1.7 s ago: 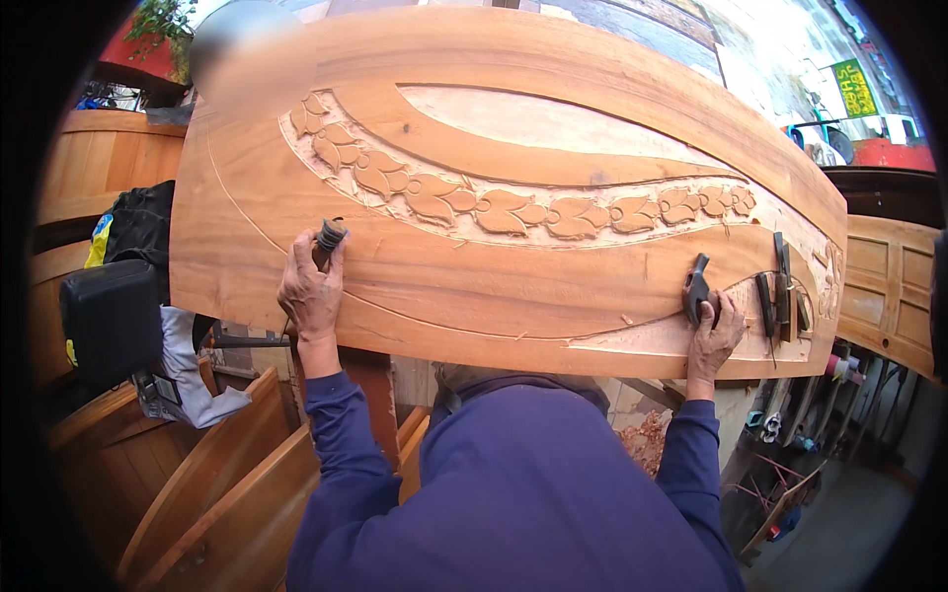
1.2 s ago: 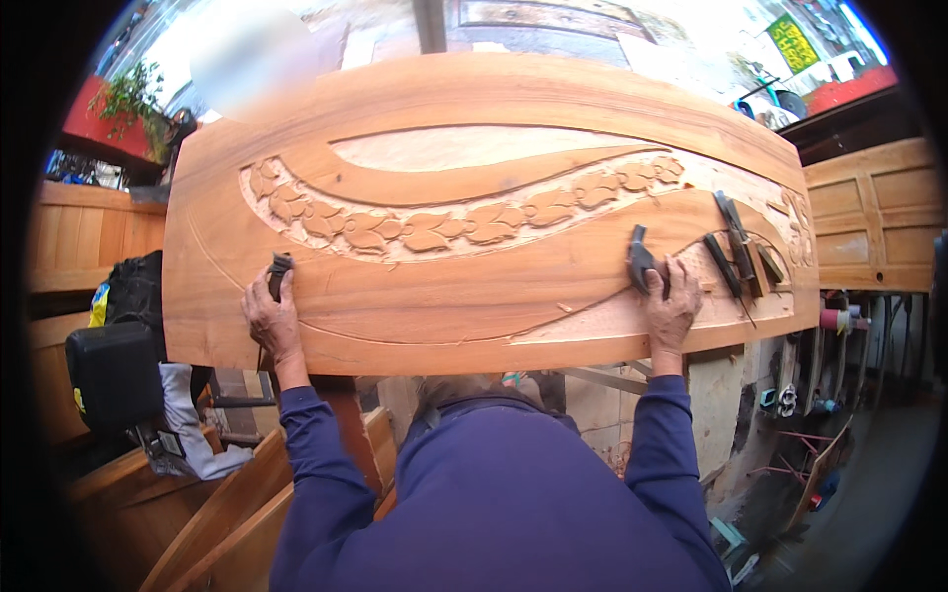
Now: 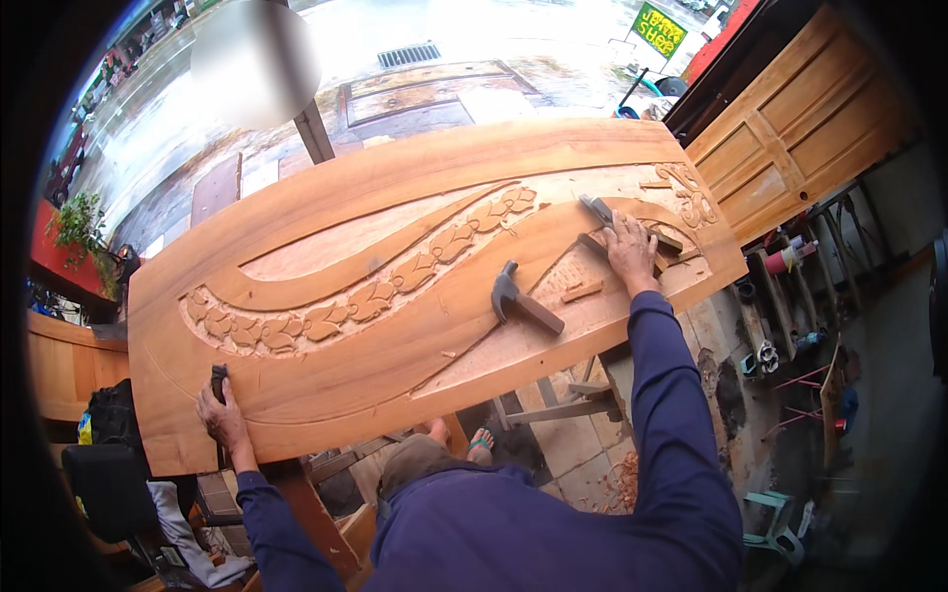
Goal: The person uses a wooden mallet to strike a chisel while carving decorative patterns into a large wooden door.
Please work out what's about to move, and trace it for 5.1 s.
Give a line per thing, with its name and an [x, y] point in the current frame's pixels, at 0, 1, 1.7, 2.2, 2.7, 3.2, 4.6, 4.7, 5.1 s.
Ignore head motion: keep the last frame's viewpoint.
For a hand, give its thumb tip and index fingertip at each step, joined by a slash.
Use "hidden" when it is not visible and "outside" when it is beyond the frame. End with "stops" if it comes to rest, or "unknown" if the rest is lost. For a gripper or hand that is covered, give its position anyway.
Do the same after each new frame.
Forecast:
chisel with a dark worn handle: [219, 394] [222, 403] [218, 398] [220, 393] [220, 403] [230, 395] [160, 273] stops
left hand: [223, 381]/[209, 382] [229, 392]/[214, 388] [223, 392]/[204, 380] [229, 388]/[206, 378] [226, 391]/[215, 391] [246, 380]/[221, 368] [161, 243]/[164, 264] [161, 244]/[164, 265] [159, 253]/[167, 269]
right hand: [604, 233]/[618, 212] [625, 236]/[636, 233] [629, 228]/[639, 225] [550, 275]/[574, 252] [557, 263]/[574, 241] [520, 317]/[529, 289] [527, 309]/[537, 278] stops

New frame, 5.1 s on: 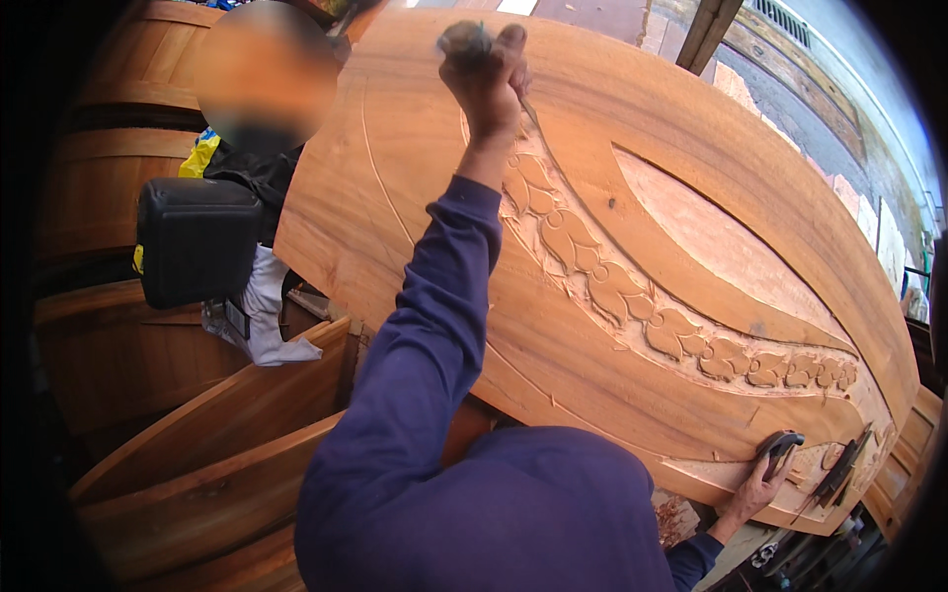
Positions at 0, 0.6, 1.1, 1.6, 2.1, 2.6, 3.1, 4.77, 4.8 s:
chisel with a dark worn handle: [487, 67] [478, 70] [492, 45] [492, 48] [507, 45] [516, 33] [539, 35] [523, 54] [518, 58]
claw hammer with a wooden handle: [776, 453] [780, 453] [811, 433] hidden [820, 11] [719, 1] outside [545, 12] [542, 8]
left hand: [513, 31]/[507, 62] [502, 37]/[502, 60] [521, 19]/[513, 36] [526, 21]/[522, 35] [545, 31]/[542, 36] outside/[546, 15] [574, 13]/[565, 30] [566, 41]/[558, 53] [561, 44]/[553, 56]
right hand: [770, 455]/[794, 443] [770, 458]/[795, 444] [799, 435]/[829, 417] unknown

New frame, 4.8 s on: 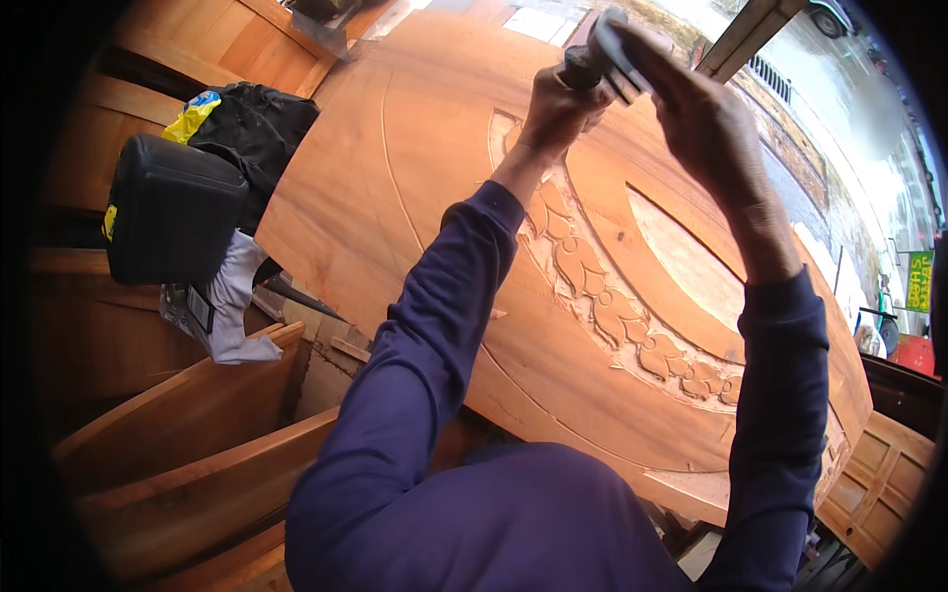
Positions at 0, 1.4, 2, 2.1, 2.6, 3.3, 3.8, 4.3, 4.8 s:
chisel with a dark worn handle: [575, 89] [581, 92] [565, 73] [582, 86] [574, 89] [586, 122] [593, 102] [592, 112] [578, 90]
claw hammer with a wooden handle: [634, 59] [803, 81] [737, 128] [765, 155] [900, 180] [637, 84] [759, 141] hidden [753, 130]
left hand: [617, 87]/[606, 95] [626, 91]/[610, 104] [602, 52]/[585, 70] [622, 72]/[603, 86] [616, 76]/[593, 91] [634, 108]/[620, 116] [638, 102]/[611, 112] [635, 112]/[612, 126] [621, 74]/[603, 87]
right hand: [647, 82]/[632, 26] [708, 90]/[702, 30] [714, 164]/[745, 99] [742, 181]/[775, 120] [842, 166]/[874, 134] [673, 101]/[631, 50] [737, 174]/[767, 111] unknown

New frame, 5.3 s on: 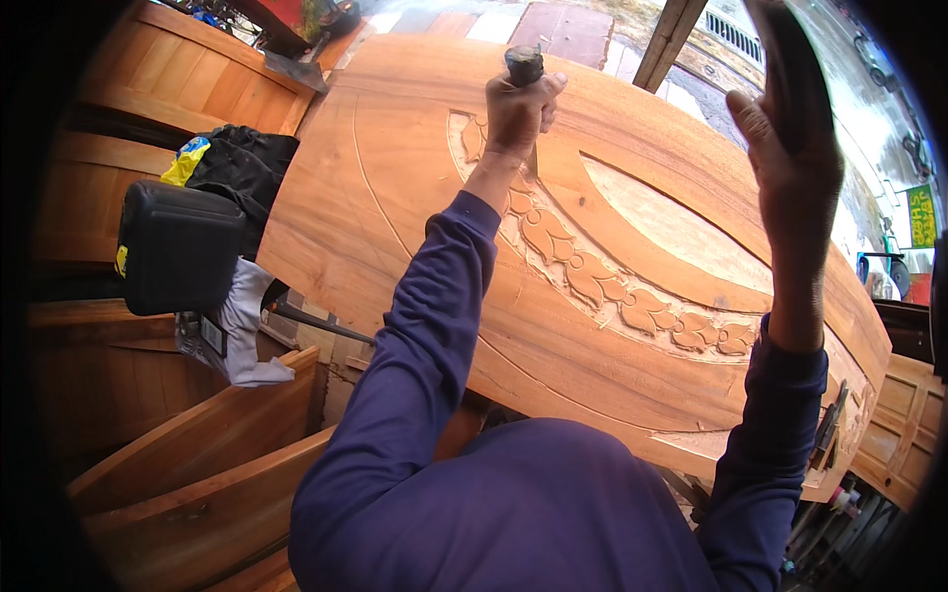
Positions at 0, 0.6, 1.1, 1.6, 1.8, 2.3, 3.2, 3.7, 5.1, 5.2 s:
chisel with a dark worn handle: [527, 92] [536, 103] [538, 104] [537, 129] [538, 122] [540, 110] [502, 105] [548, 122] [534, 120] [535, 119]
claw hammer with a wooden handle: [795, 77] [584, 49] [750, 97] [569, 70] [578, 79] [755, 101] [645, 122] [866, 90] [694, 431] [695, 431]
left hand: [565, 78]/[543, 98] [574, 96]/[563, 108] [578, 94]/[559, 113] [583, 111]/[562, 124] [572, 93]/[560, 113] [581, 98]/[563, 118] [542, 77]/[524, 97] [592, 116]/[567, 135] [569, 114]/[548, 120] [571, 114]/[550, 119]
right hand: [737, 97]/[765, 51] [605, 83]/[564, 33] [717, 140]/[744, 84] [605, 91]/[564, 43] [606, 111]/[572, 55] [728, 139]/[762, 81] [650, 157]/[650, 92] unknown

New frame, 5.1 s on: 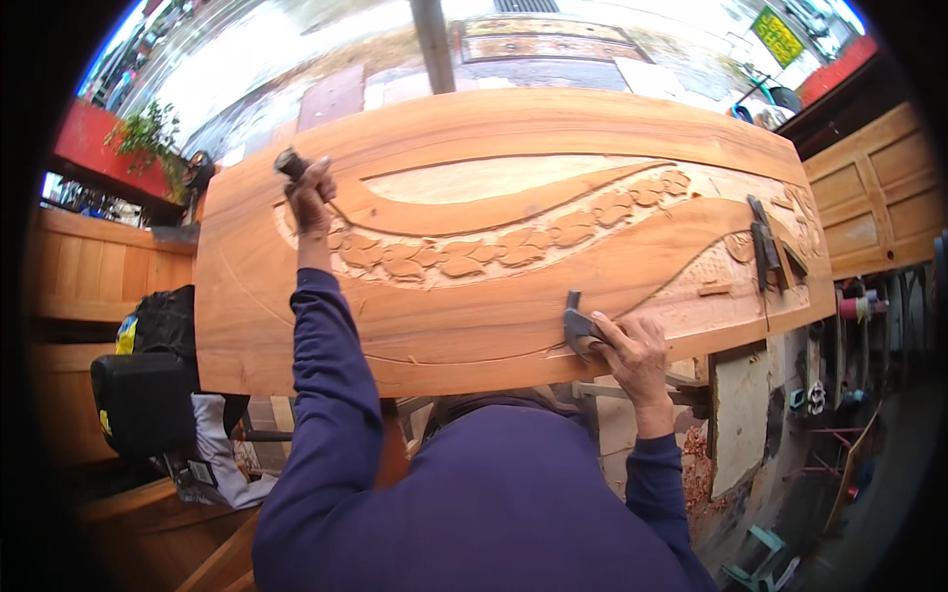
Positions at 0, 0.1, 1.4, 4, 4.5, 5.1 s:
claw hammer with a wooden handle: [592, 332] [594, 331] [597, 330] hidden [317, 132] [390, 51]
left hand: [325, 160]/[314, 173] [326, 159]/[315, 171] [309, 169]/[300, 189] [333, 149]/[330, 166] [315, 153]/[316, 168] [323, 154]/[322, 172]
right hand: [601, 347]/[601, 314] [603, 341]/[608, 311] [616, 320]/[628, 294] unknown

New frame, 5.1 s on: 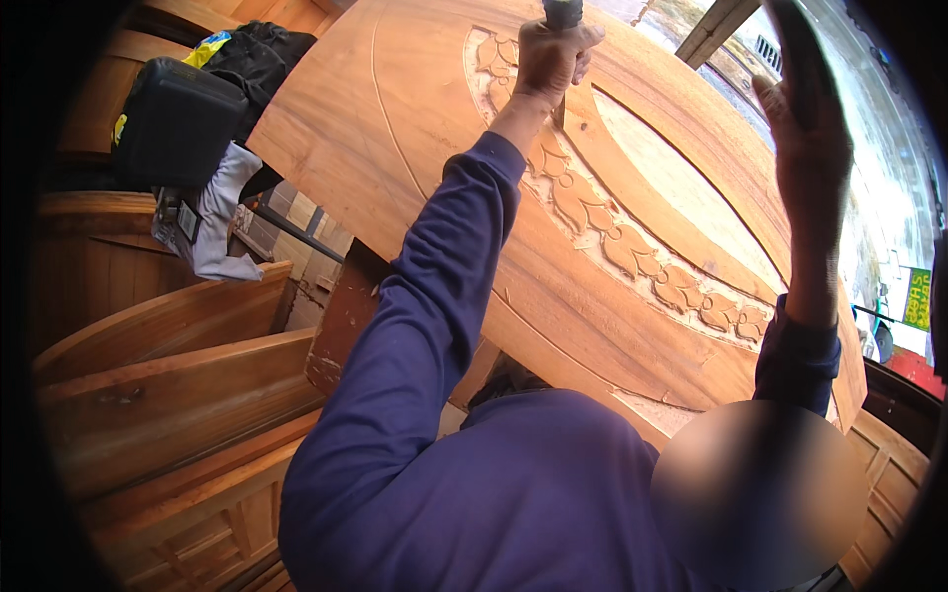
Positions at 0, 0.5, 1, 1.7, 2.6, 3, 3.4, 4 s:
chisel with a dark worn handle: [561, 47] [573, 52] [568, 52] [570, 61] [577, 70] [583, 78] [581, 71] [593, 92]
claw hammer with a wooden handle: [801, 62] [647, 9] [756, 73] [627, 17] hidden [631, 51] [755, 99] [644, 43]
left hand: [599, 32]/[582, 46] [611, 49]/[597, 63] [607, 38]/[583, 56] [611, 59]/[601, 71] [620, 62]/[602, 83] [621, 66]/[600, 85] [624, 61]/[598, 78] [641, 82]/[617, 99]
right hand: [784, 65]/[810, 22] [656, 51]/outside [738, 107]/[758, 60] [649, 56]/[622, 1] [850, 86]/[847, 85] [670, 83]/[636, 22] [747, 138]/[770, 82] [691, 82]/[656, 28]

